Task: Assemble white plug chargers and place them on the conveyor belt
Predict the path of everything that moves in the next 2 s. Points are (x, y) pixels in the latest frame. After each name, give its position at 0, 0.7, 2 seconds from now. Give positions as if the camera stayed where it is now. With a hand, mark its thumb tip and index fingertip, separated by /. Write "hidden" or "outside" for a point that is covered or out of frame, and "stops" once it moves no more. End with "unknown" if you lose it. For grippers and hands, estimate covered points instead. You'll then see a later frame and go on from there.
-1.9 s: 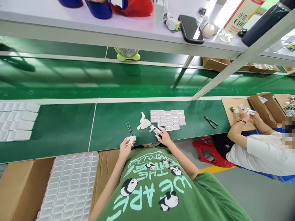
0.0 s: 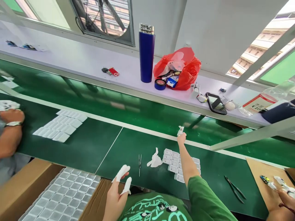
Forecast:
left hand: (127, 182)/(125, 167) (161, 174)/(162, 168) (154, 180)/(157, 178)
right hand: (178, 134)/(180, 132) (175, 173)/(162, 172) (158, 189)/(152, 176)

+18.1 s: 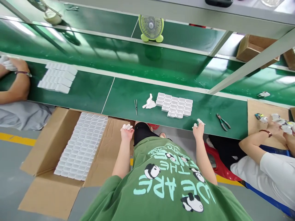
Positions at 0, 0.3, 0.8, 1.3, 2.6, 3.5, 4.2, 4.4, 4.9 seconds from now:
left hand: (123, 127)/(127, 125) (129, 121)/(134, 120) (151, 123)/(148, 119) (151, 123)/(147, 120) (151, 124)/(148, 120) stops
right hand: (195, 125)/(198, 120) (190, 133)/(193, 128) (188, 130)/(191, 129) (188, 132)/(191, 129) (188, 134)/(191, 129) (175, 122)/(173, 121) stops

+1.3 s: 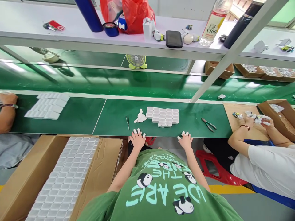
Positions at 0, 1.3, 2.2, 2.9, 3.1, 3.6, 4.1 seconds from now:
right hand: (180, 138)/(183, 135) (180, 140)/(183, 135) (166, 130)/(164, 129) (167, 129)/(165, 126) (167, 129)/(165, 127) (166, 129)/(165, 127) (162, 134)/(159, 133)

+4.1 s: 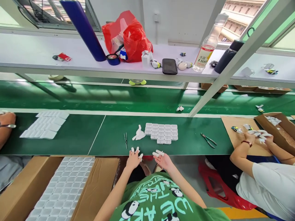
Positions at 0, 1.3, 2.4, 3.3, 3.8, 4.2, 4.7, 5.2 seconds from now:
white charger shell: (160, 142) (160, 142) (160, 142) (160, 142) (161, 142) (149, 144) (145, 137) (147, 137)
left hand: (140, 156)/(137, 150) (148, 135)/(147, 131) (146, 132)/(151, 129) (148, 141)/(150, 139) (156, 145)/(158, 146) (144, 146)/(145, 149) (141, 141)/(143, 143) (140, 138)/(141, 137)
right hand: (160, 152)/(157, 151) (179, 136)/(179, 129) (177, 138)/(173, 133) (178, 140)/(175, 138) (172, 147)/(170, 147) (173, 148)/(171, 148) (172, 148)/(171, 148) (176, 144)/(174, 145)

